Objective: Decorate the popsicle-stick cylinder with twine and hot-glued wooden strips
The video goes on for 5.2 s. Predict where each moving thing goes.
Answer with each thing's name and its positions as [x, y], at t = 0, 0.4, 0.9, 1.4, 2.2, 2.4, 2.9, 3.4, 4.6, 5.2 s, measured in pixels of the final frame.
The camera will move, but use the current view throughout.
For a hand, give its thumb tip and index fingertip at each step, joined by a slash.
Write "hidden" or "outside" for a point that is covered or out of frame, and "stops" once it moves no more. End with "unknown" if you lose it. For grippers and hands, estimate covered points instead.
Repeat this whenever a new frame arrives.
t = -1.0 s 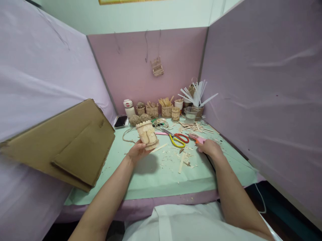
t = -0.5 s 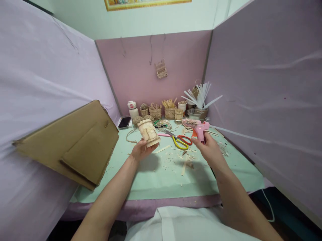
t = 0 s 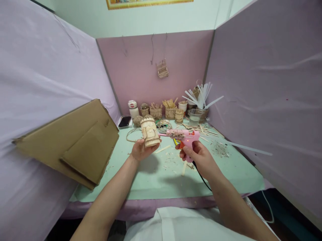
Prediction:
pink hot glue gun: [187, 139] [184, 141] [179, 142] [178, 142] [178, 142] [178, 142] [178, 142] [179, 142] [203, 141] [206, 144]
left hand: [146, 139]/[155, 133] [148, 139]/[157, 134] [154, 139]/[155, 134] [156, 140]/[155, 135] [157, 140]/[155, 135] [157, 140]/[155, 135] [157, 140]/[155, 134] [157, 140]/[155, 134] [153, 138]/[153, 134] [154, 138]/[154, 134]
right hand: [182, 146]/[181, 144] [179, 147]/[178, 147] [175, 149]/[176, 147] [175, 149]/[177, 150] [175, 149]/[177, 149] [175, 149]/[177, 149] [176, 149]/[178, 150] [176, 149]/[178, 149] [199, 140]/[202, 143] [206, 143]/[210, 149]

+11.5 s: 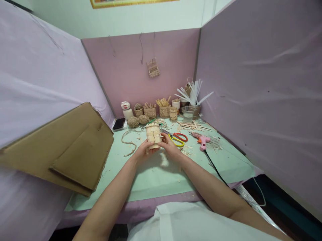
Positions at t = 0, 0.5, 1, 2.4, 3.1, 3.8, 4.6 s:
right hand: [157, 143]/[158, 133] [160, 140]/[158, 134] [158, 142]/[158, 134] [161, 142]/[159, 135] [157, 146]/[157, 136] [159, 142]/[158, 144] [161, 142]/[161, 144]

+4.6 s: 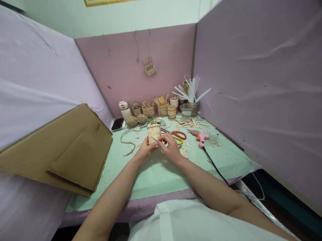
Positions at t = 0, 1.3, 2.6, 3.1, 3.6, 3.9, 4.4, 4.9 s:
popsicle-stick cylinder with twine trim: [154, 135] [149, 135] [140, 132] [140, 132] [141, 132] [141, 132] [142, 132] [144, 132]
scissors with red and yellow handles: [176, 136] [173, 136] [164, 153] [161, 152] [161, 151] [161, 151] [160, 150] [173, 135]
left hand: [158, 142]/[156, 136] [148, 137]/[151, 133] [146, 135]/[140, 134] [147, 136]/[139, 134] [148, 136]/[140, 134] [148, 136]/[141, 134] [149, 136]/[141, 134] [143, 133]/[148, 133]
right hand: [159, 141]/[159, 143] [173, 130]/[172, 129] [161, 155]/[166, 159] [158, 155]/[163, 159] [158, 154]/[164, 159] [158, 154]/[164, 159] [158, 155]/[165, 160] [176, 137]/[178, 135]

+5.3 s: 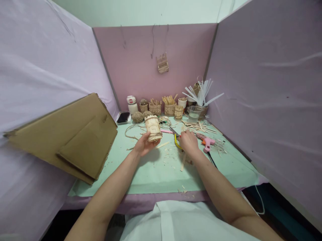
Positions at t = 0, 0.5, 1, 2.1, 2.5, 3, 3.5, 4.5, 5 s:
pink hot glue gun: [207, 142] [207, 142] [207, 142] [207, 142] [205, 142] [205, 139] [199, 126] [183, 134] [177, 137]
left hand: [151, 130]/[157, 129] [154, 132]/[159, 130] [156, 134]/[159, 129] [154, 132]/[157, 130] [153, 132]/[157, 129] [156, 133]/[155, 130] [155, 133]/[152, 129] [154, 133]/[155, 130] [157, 135]/[155, 128]
right hand: [178, 137]/[179, 135] [157, 136]/[156, 138] [158, 134]/[159, 137] [160, 141]/[164, 136] [202, 136]/[205, 142] [205, 144]/[207, 149] [194, 134]/[197, 132] [179, 139]/[176, 138] [173, 144]/[173, 145]

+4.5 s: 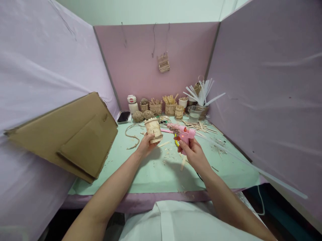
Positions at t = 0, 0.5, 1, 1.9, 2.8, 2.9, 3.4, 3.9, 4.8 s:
pink hot glue gun: [184, 135] [177, 138] [175, 138] [175, 138] [176, 139] [175, 139] [192, 130] [202, 136] [200, 140]
left hand: [155, 133]/[155, 130] [157, 135]/[155, 128] [159, 136]/[155, 128] stops
right hand: [180, 139]/[176, 138] [174, 144]/[174, 145] [173, 144]/[172, 144] [173, 145]/[172, 141] [173, 145]/[171, 142] [173, 145]/[170, 141] [187, 132]/[186, 133] [197, 137]/[198, 141] [160, 134]/[159, 136]

